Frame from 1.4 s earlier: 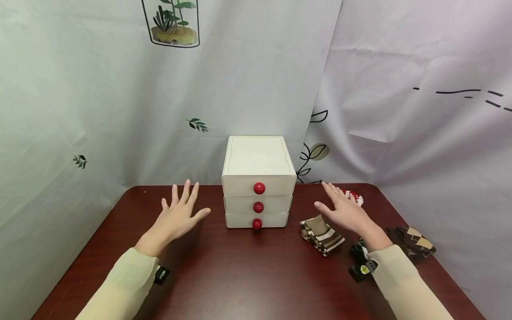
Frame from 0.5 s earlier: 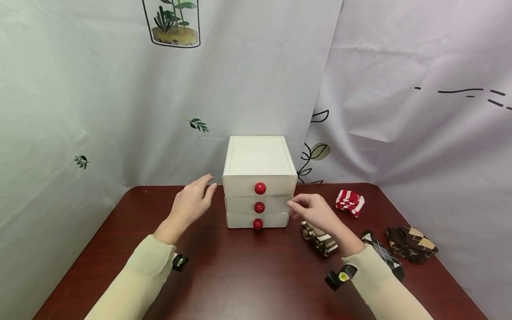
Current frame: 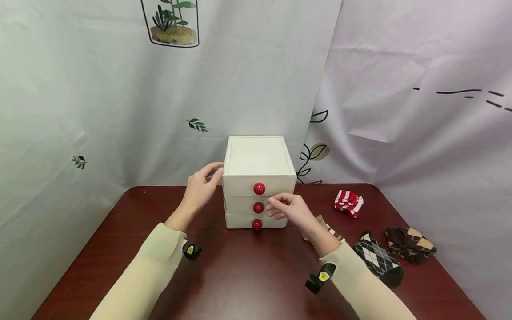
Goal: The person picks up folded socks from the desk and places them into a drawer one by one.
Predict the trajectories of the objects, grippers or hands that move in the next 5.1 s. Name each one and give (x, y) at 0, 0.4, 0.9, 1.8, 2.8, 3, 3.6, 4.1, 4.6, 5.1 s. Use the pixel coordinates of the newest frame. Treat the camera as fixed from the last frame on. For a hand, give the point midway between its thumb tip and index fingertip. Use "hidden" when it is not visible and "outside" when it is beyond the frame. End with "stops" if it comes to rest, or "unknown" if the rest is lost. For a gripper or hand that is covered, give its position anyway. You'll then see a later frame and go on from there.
white top drawer with red knob: (259, 186) (259, 186) (258, 185) (262, 213) (263, 223) stops
brown and white striped socks: (324, 231) (324, 231) (324, 231) (324, 231) (324, 231) (324, 231) (319, 237) (318, 236) (315, 234) (330, 189)
right hand: (264, 203) (255, 195) (254, 188) (256, 218) (260, 239) (268, 255) (313, 227) (317, 230) (319, 230) (340, 183)

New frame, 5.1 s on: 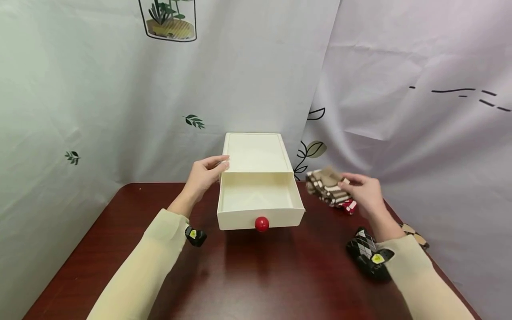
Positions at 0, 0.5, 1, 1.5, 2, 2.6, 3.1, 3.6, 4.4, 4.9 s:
brown and white striped socks: (327, 186) (265, 169) (242, 188) (240, 195) stops
black and gray argyle socks: (367, 251) (367, 251) (367, 251) (367, 251) (367, 251) (367, 251) (370, 253) (365, 254) (348, 199) (299, 175)
right hand: (336, 180) (278, 162) (253, 186) (246, 196) (286, 183) (354, 205) (364, 241) (358, 241) (342, 182) (296, 157)

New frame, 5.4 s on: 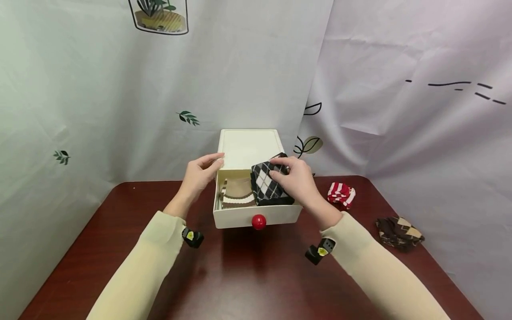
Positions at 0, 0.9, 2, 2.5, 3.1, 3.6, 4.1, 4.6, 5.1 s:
white top drawer with red knob: (258, 217) (258, 217) (258, 217) (258, 217) (256, 208) (253, 186) (253, 180) stops
black and gray argyle socks: (271, 182) (265, 191) (268, 190) (268, 190) (268, 190) (268, 190) hidden hidden hidden
right hand: (266, 166) (263, 186) (242, 242) (246, 239) (247, 216) (245, 193) (244, 185) (243, 195) (248, 207)

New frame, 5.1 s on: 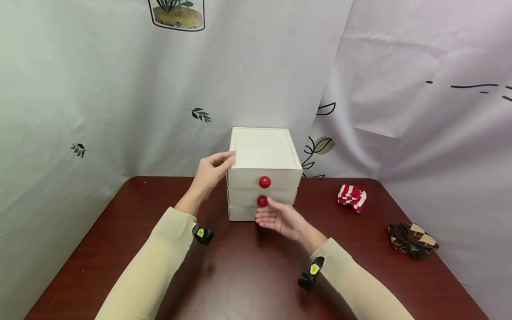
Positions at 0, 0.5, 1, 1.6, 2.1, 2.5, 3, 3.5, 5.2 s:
white middle drawer with red knob: (262, 198) (263, 199) (263, 205) (264, 221) (264, 229) (265, 232) stops
right hand: (258, 206) (255, 202) (256, 209) (258, 225) (258, 233) (260, 237) (261, 241) (303, 233) (413, 221)

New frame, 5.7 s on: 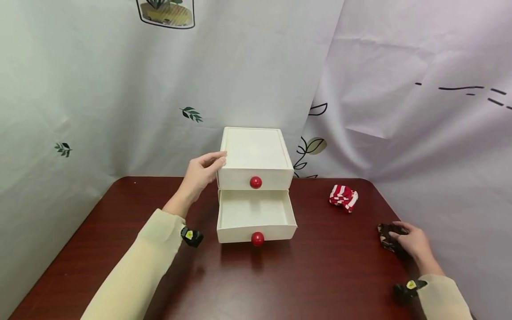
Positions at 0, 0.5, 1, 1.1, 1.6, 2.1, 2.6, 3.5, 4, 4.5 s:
dark brown argyle socks: (392, 236) (386, 238) (380, 239) (376, 238) (351, 212) (311, 196) (260, 204) (246, 213) (237, 211) (236, 214)
right hand: (393, 230) (389, 230) (383, 229) (379, 226) (355, 194) (313, 174) (262, 183) (248, 199) (244, 200) (240, 212)

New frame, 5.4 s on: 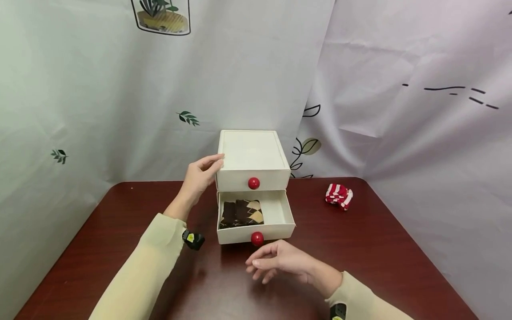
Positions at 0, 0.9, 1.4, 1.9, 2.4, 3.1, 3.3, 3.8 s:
white middle drawer with red knob: (257, 234) (254, 217) (252, 203) stops
white bottom drawer with red knob: hidden hidden (245, 216) (245, 216) (245, 216) (250, 216) (250, 215) (253, 226)
right hand: (246, 265) (246, 227) (244, 211) (244, 207) (242, 226) (245, 219) (246, 219) (247, 232)

